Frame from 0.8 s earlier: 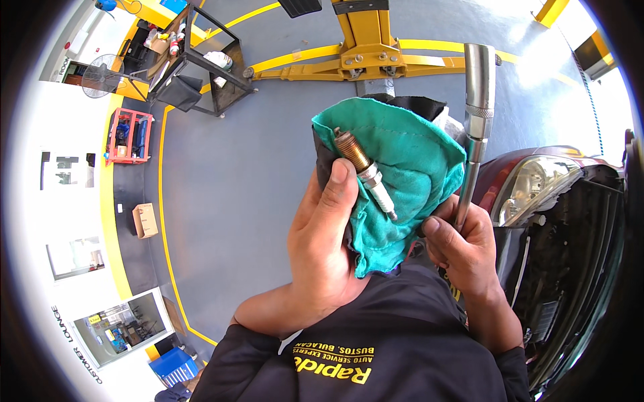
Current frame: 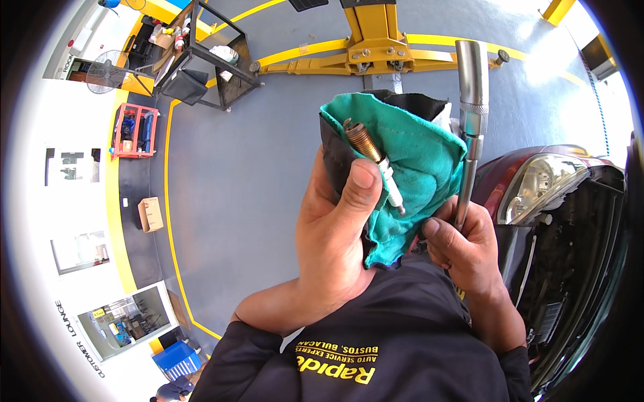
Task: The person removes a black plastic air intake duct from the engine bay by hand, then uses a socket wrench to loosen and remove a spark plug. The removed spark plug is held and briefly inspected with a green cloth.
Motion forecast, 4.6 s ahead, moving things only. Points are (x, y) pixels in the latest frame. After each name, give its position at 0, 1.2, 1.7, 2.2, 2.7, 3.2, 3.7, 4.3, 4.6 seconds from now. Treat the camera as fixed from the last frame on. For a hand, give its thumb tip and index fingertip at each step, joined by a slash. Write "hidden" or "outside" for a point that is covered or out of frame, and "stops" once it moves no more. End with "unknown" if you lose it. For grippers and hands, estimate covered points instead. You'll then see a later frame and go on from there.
spark plug: (377, 165) (415, 239) (427, 238) (432, 230) (425, 228) (407, 221) hidden hidden hidden
green and black cloth: (399, 169) (432, 248) (445, 243) (441, 241) (432, 239) (413, 232) (368, 193) (366, 121) (345, 135)
chrome socket wrench: (472, 138) (479, 134) (492, 139) (476, 140) (460, 140) (440, 118) (402, 85) (392, 37) (336, 51)
left hand: (361, 161)/(373, 130) (408, 217)/(412, 204) (424, 220)/(425, 203) (440, 224)/(419, 202) (438, 225)/(410, 205) (414, 218)/(394, 200) (339, 172)/(357, 162) (340, 102)/(352, 95) (308, 122)/(324, 108)
right hand: (424, 221)/(442, 241) (444, 199)/(440, 211) (454, 202)/(447, 211) (446, 200)/(441, 212) (433, 199)/(429, 212) (415, 190)/(416, 202) (402, 141)/(396, 149) (415, 74)/(409, 83) (368, 78)/(367, 86)

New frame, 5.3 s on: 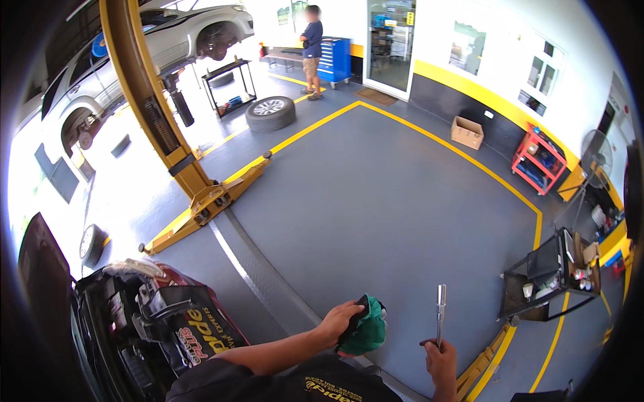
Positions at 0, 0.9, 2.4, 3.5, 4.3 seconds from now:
green and black cloth: (363, 327) (386, 234) (543, 167) (583, 186) (601, 229)
chrome socket wrench: (441, 318) (435, 219) (558, 194) (592, 203) (606, 224)
left hand: (362, 307)/(372, 309) (382, 217)/(387, 220) (546, 162)/(547, 167) (584, 184)/(584, 188) (603, 226)/(602, 229)
right hand: (427, 344)/(422, 348) (437, 237)/(433, 241) (555, 190)/(551, 195) (591, 201)/(590, 205) (606, 221)/(604, 224)

